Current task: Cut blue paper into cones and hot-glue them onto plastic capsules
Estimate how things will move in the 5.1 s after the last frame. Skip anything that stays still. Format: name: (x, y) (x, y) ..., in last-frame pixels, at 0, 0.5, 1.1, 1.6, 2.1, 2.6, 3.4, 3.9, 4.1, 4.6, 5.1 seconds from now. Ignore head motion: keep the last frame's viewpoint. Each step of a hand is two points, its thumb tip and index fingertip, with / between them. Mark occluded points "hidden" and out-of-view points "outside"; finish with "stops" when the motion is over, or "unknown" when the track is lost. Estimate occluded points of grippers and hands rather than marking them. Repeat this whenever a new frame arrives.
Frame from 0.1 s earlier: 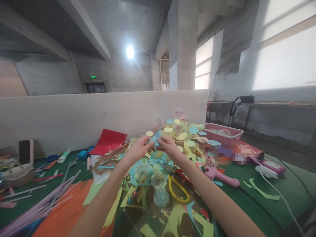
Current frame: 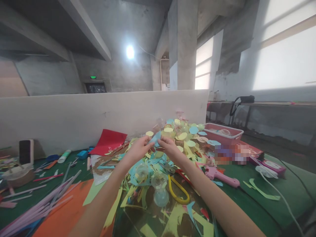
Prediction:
light blue paper piece: (156, 138) (158, 142) (158, 144) (157, 144) (157, 143) (156, 137) (157, 136) (157, 135) (158, 136) (158, 139) (162, 140)
left hand: (157, 142)/(153, 146) (157, 145)/(155, 147) (157, 144)/(157, 150) (158, 145)/(157, 151) (158, 146)/(157, 151) (156, 141)/(153, 146) (156, 143)/(153, 143) (158, 143)/(152, 144) (158, 144)/(153, 145) (157, 146)/(153, 145) (157, 145)/(156, 146)
right hand: (157, 139)/(156, 141) (160, 136)/(157, 140) (159, 137)/(154, 140) (159, 138)/(153, 140) (158, 139)/(152, 141) (154, 141)/(157, 153) (156, 140)/(157, 148) (154, 143)/(155, 149) (155, 144)/(156, 149) (161, 143)/(156, 152) (168, 144)/(159, 151)

